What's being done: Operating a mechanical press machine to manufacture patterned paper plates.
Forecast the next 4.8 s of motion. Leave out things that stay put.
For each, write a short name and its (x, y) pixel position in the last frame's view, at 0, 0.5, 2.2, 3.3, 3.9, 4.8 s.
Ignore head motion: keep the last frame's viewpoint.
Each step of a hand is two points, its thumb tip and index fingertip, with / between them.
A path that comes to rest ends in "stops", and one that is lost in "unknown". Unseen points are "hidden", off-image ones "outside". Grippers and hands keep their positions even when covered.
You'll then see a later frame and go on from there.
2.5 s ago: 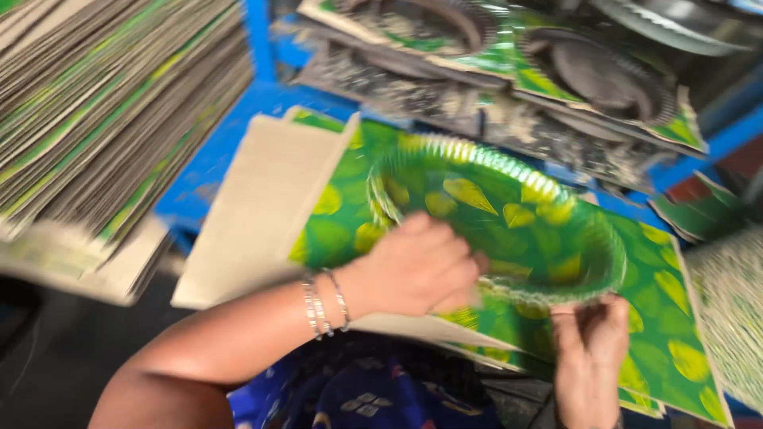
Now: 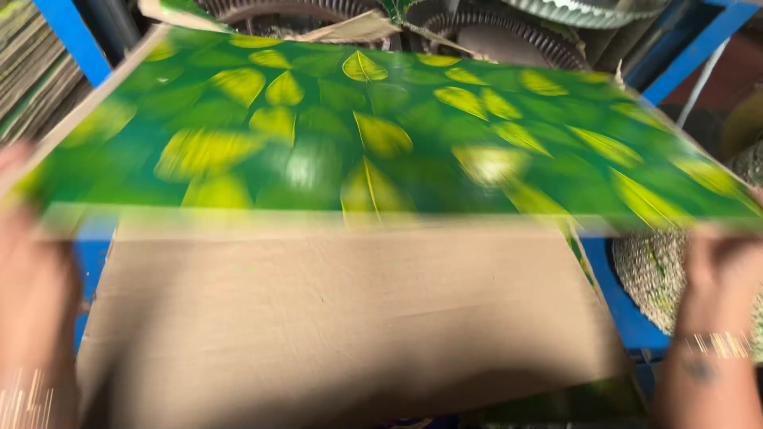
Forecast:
green leaf-print cardboard sheet: (376, 137) (366, 8) (362, 51) (378, 43) (379, 37) (383, 37)
left hand: (17, 187)/(40, 159) outside (154, 84)/(128, 53) (181, 58)/(137, 26) (184, 58)/(147, 32) (148, 71)/(78, 27)
right hand: (762, 202)/(742, 203) (675, 77)/(671, 73) (632, 104)/(626, 103) (617, 101)/(609, 102) (617, 98)/(608, 99) (704, 122)/(685, 119)

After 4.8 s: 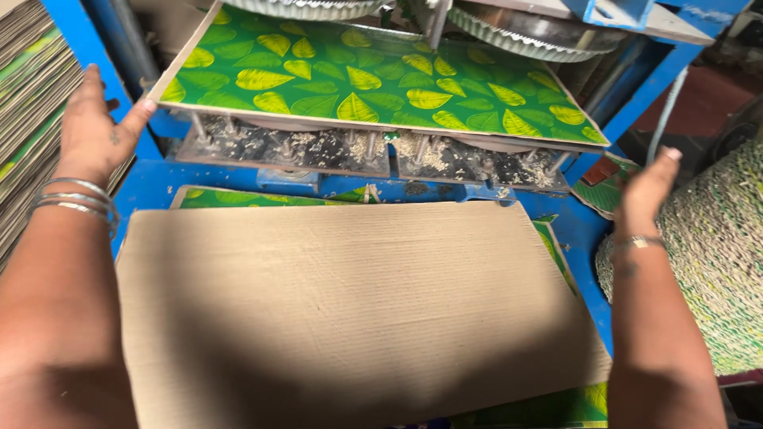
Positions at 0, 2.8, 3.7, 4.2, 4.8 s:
green leaf-print cardboard sheet: (376, 77) (475, 67) hidden hidden hidden
green leaf-print cardboard sheet: (358, 310) (335, 325) outside (320, 323) (319, 352)
left hand: (156, 110)/(92, 71) (61, 390)/(58, 404) outside (58, 382)/(25, 369) (135, 352)/(129, 347)
right hand: (677, 152)/(661, 148) (561, 285)/(569, 261) (582, 395)/(542, 353) unknown

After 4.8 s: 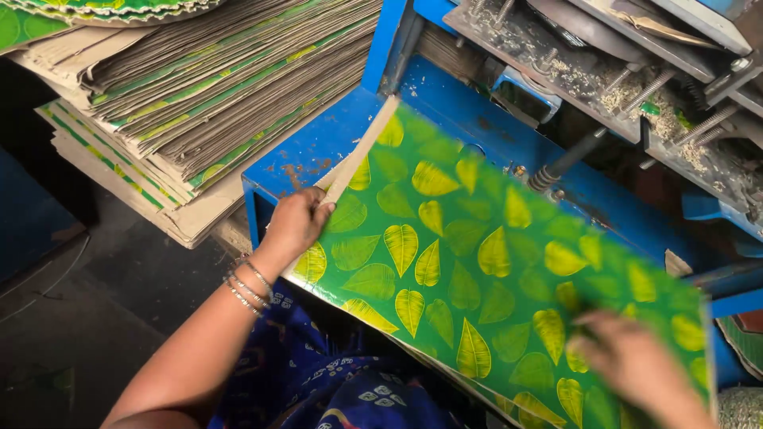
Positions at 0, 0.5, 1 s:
nested green leaf-pattern paper plates: (107, 10) (107, 10) (303, 60)
green leaf-print cardboard sheet: (501, 274) (500, 275) (499, 291)
left hand: (333, 208)/(328, 203) (243, 94)/(239, 46) (266, 162)/(268, 155)
right hand: (578, 347)/(581, 317) (512, 358)/(523, 318) (512, 360)/(526, 319)

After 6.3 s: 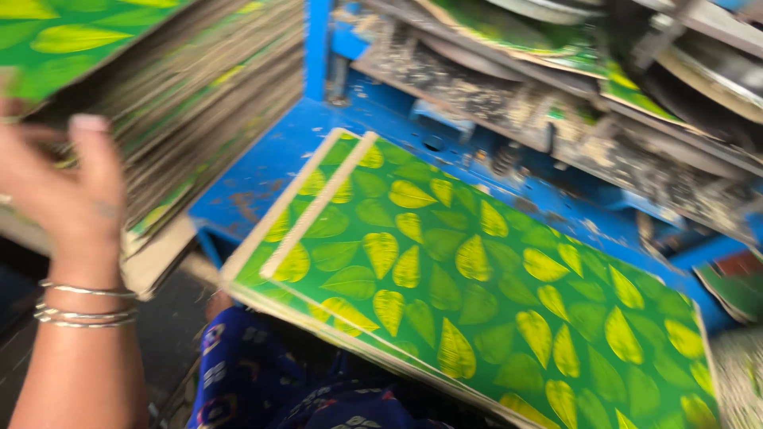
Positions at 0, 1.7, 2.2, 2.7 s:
green leaf-pattern paper plate: hidden (415, 220) (442, 242) (469, 263)
green leaf-pattern paper plate: hidden (694, 90) (674, 126) (531, 378)
left hand: (94, 139)/(51, 118) (339, 228)/(345, 218) unknown

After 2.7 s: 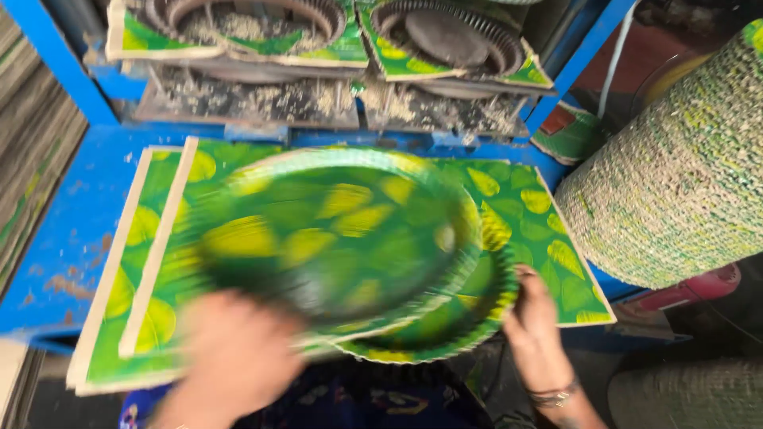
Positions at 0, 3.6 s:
green leaf-print cardboard sheet: (501, 220) (333, 159)
left hand: (286, 346)/(287, 330) (7, 236)/outside
right hand: (523, 273)/(515, 266) (640, 252)/(640, 239)

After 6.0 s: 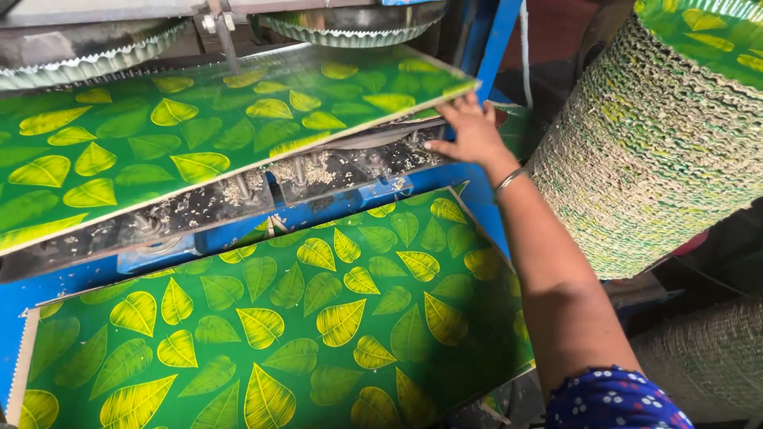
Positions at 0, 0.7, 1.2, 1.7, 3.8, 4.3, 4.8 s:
green leaf-print cardboard sheet: (215, 137) (227, 119) (235, 104) (234, 112) (234, 66) (223, 49) hidden
green leaf-print cardboard sheet: (280, 328) (280, 328) (280, 328) (280, 328) (280, 328) (280, 328) (287, 377)
right hand: (432, 137)/(440, 95) (498, 93)/(486, 91) (472, 88)/(466, 87) (472, 91)/(466, 92) (486, 39)/(467, 39) (474, 223)/(476, 187) (547, 264)/(533, 264)

